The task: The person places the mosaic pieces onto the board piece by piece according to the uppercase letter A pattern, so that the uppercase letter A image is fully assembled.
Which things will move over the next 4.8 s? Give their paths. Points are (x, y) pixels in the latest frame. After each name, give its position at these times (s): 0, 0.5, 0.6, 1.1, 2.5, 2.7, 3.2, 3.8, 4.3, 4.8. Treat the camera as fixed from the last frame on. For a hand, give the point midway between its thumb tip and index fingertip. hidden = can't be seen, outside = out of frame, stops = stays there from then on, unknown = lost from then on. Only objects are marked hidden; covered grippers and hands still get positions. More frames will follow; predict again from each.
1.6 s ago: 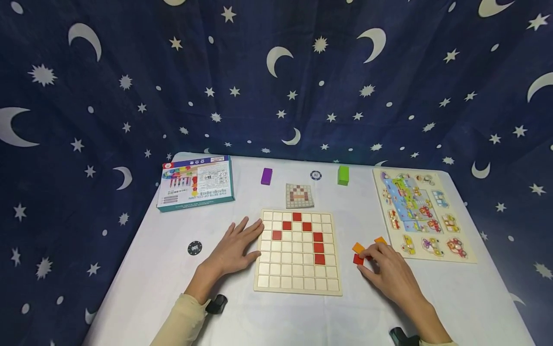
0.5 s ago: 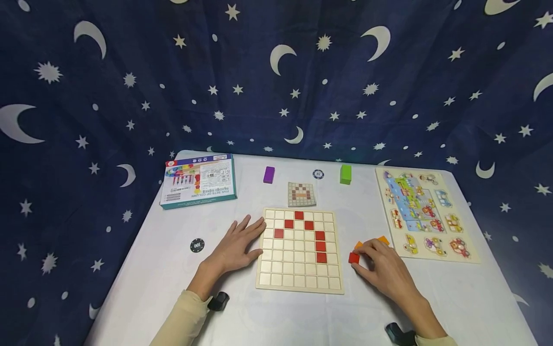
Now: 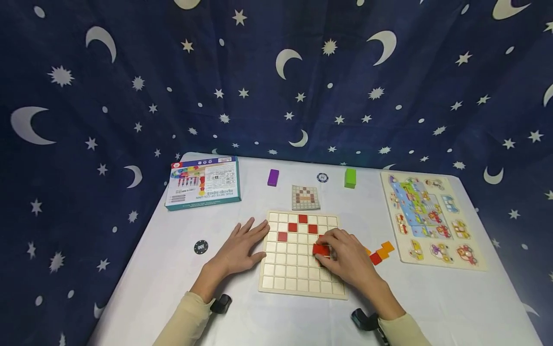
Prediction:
red square tile: (320, 250) (282, 245) stops
red square tile: (376, 259) (376, 259) (376, 259) (376, 259) (375, 258) (376, 258) (376, 261) (352, 258) (299, 256) (282, 260)
right hand: (319, 253) (284, 247) (283, 247) (283, 248) (369, 257) (375, 261) (380, 265) (354, 263) (301, 260) (283, 262)

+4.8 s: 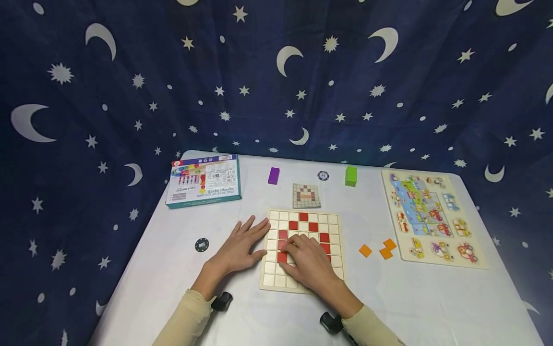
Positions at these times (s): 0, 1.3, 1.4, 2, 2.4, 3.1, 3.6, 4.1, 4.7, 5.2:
orange square tile: (365, 251) (365, 251) (365, 251) (365, 251) (365, 249) (357, 243) (324, 240) (292, 244) stops
right hand: (283, 260) (287, 256) (292, 254) (361, 244) (369, 252) (360, 246) (327, 244) (295, 247) (296, 248) (327, 244)

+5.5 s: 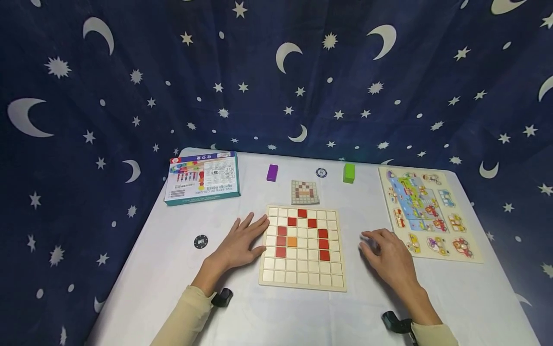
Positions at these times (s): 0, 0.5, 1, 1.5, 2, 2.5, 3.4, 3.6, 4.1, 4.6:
orange square tile: (384, 249) (384, 249) (380, 249) (377, 249) (329, 241) (303, 242) stops
right hand: (364, 242) (389, 253) (385, 254) (380, 253) (334, 244) (306, 244) (328, 240) (350, 237) (385, 240) (387, 244)

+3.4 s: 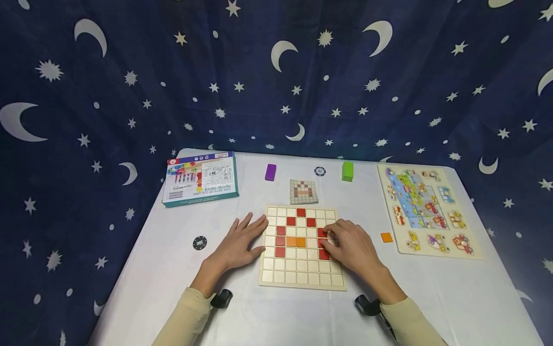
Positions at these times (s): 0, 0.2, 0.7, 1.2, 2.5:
right hand: (327, 239) (349, 236) (385, 238) (386, 242) unknown

